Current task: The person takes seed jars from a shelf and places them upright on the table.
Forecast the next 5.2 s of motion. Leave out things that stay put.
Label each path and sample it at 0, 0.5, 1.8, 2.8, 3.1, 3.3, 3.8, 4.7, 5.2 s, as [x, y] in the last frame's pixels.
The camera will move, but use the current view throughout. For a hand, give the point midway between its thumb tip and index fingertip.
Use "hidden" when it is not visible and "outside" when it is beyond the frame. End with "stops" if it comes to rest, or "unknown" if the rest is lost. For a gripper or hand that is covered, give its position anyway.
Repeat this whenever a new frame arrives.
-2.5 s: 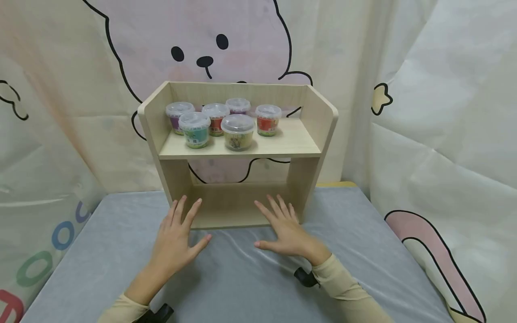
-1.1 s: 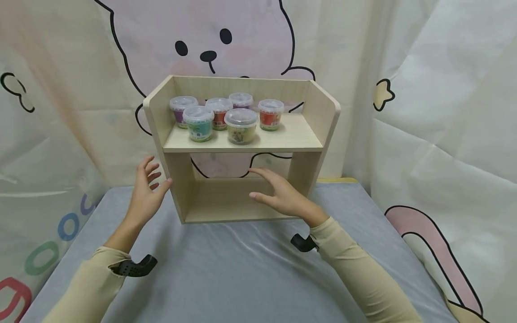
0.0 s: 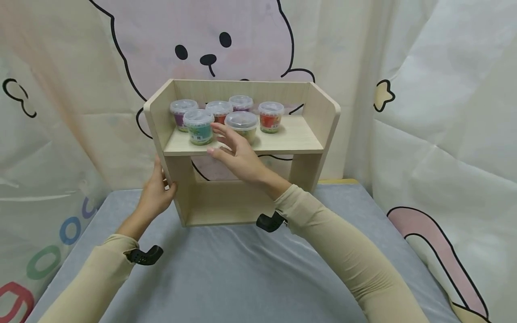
seed jar with teal label: [200, 127] [199, 127] [190, 136] [203, 186] [200, 205] [199, 213] [195, 225] [191, 231] [191, 233]
right hand: [212, 136] [205, 114] [196, 126] [210, 182] [207, 202] [206, 210] [202, 222] [197, 230] [204, 220]

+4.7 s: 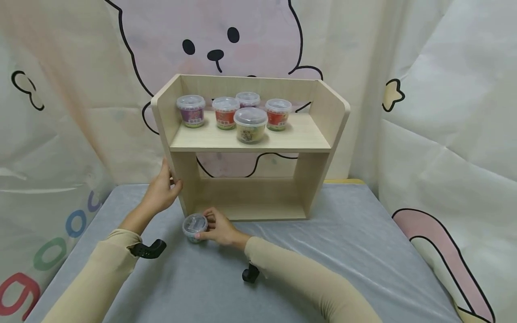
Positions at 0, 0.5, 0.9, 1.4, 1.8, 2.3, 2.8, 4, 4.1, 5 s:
wide seed jar with yellow label: [250, 125] [250, 125] [250, 125] [250, 125] [250, 125] [250, 125] [251, 126] [244, 142] [243, 148] [236, 193]
right hand: [201, 227] [208, 217] [217, 209] [234, 192] [258, 160] [271, 120] [262, 114] [251, 135] [250, 140] [241, 189]

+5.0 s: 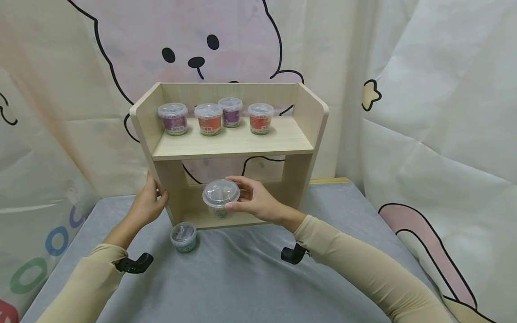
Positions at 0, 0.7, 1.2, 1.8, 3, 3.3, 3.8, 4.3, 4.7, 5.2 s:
wide seed jar with yellow label: [221, 197] [219, 216] [214, 227] [211, 231] stops
right hand: [227, 194] [224, 214] [220, 224] [217, 228] [223, 218] [220, 216] [210, 198] [207, 164] [201, 136] [185, 121]

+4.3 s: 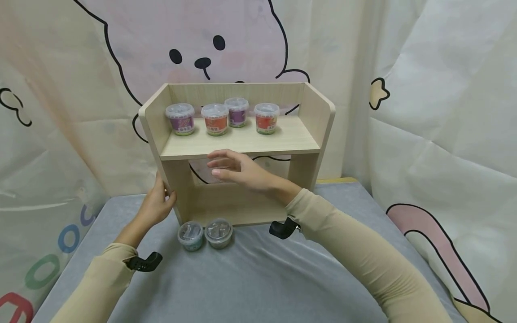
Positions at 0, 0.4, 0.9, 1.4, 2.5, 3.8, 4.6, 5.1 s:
seed jar with purple label: [181, 118] [181, 118] [181, 118] [181, 119] [178, 125] [180, 128] [207, 142] [229, 170]
right hand: [213, 164] [208, 136] [192, 122] [186, 112] [185, 116] [185, 118] [214, 131] [237, 164]

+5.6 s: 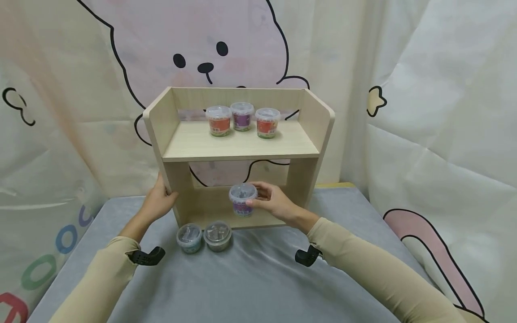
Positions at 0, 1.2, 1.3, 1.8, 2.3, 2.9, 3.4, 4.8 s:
seed jar with purple label: [243, 198] [245, 228] stops
right hand: [250, 194] [252, 225] [252, 226] [251, 227] [251, 227] [260, 215] [255, 196] [232, 116]

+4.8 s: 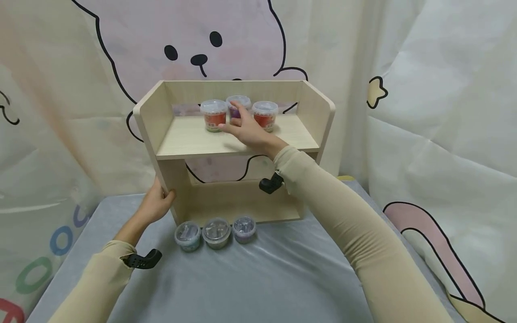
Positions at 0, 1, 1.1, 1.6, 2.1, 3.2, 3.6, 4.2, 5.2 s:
seed jar with red label: [214, 116] [212, 117] [213, 117] [214, 120] [214, 124] [240, 145] [245, 160] [257, 181] [264, 201]
right hand: [227, 111] [213, 108] [214, 110] [217, 110] [218, 113] [244, 131] [252, 149] [262, 175] [269, 198]

